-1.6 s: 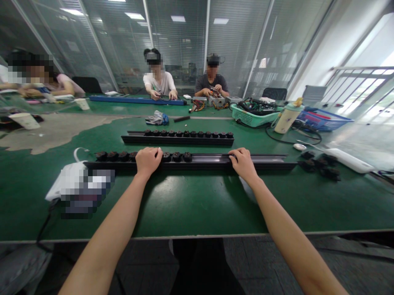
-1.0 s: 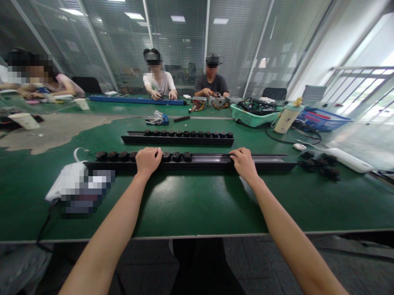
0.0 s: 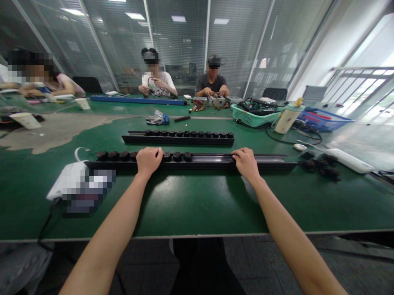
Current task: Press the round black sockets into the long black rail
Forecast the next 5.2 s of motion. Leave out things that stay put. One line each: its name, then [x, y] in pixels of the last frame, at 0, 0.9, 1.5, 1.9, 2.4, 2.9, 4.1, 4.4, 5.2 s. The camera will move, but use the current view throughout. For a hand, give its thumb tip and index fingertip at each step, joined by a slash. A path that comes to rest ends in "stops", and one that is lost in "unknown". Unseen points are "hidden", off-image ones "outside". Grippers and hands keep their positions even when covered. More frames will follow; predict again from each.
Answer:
round black socket: [236, 157] [237, 157] [238, 156] [239, 157] [239, 157] [239, 156] [245, 156] [247, 156] [249, 155]
right hand: [235, 156]/[230, 156] [237, 155]/[231, 156] [238, 155]/[232, 156] [239, 155]/[233, 156] [238, 155]/[232, 156] [238, 155]/[232, 156] [245, 155]/[239, 155] [247, 155]/[241, 155] [248, 155]/[243, 153]

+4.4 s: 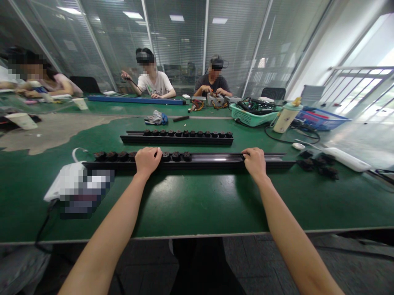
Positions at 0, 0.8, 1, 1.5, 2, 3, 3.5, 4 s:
round black socket: [246, 156] [248, 155] [249, 154] [251, 155] [252, 154] [255, 155] stops
right hand: [246, 155]/[240, 155] [247, 155]/[242, 152] [246, 156]/[245, 151] [246, 156]/[253, 156] [247, 156]/[253, 156] [252, 156]/[256, 156] stops

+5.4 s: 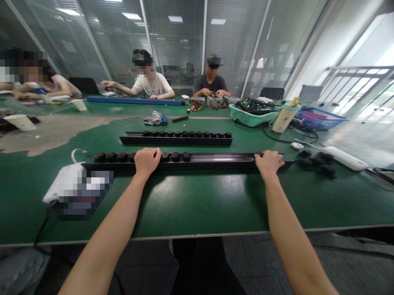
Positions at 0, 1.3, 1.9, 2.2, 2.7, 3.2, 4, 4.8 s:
round black socket: [260, 155] [263, 155] [265, 155] [265, 155] [267, 154] [269, 154] [271, 155] [273, 155]
right hand: [257, 155]/[262, 156] [261, 155]/[265, 156] [263, 155]/[267, 156] [263, 155]/[267, 156] [264, 155]/[269, 156] [266, 155]/[270, 156] [268, 155]/[272, 156] [270, 156]/[275, 156]

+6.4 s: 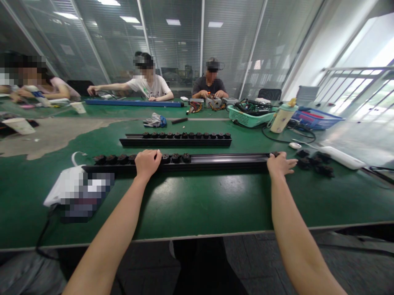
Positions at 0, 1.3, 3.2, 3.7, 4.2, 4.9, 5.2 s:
round black socket: [276, 155] [283, 156] hidden [310, 164] hidden hidden hidden

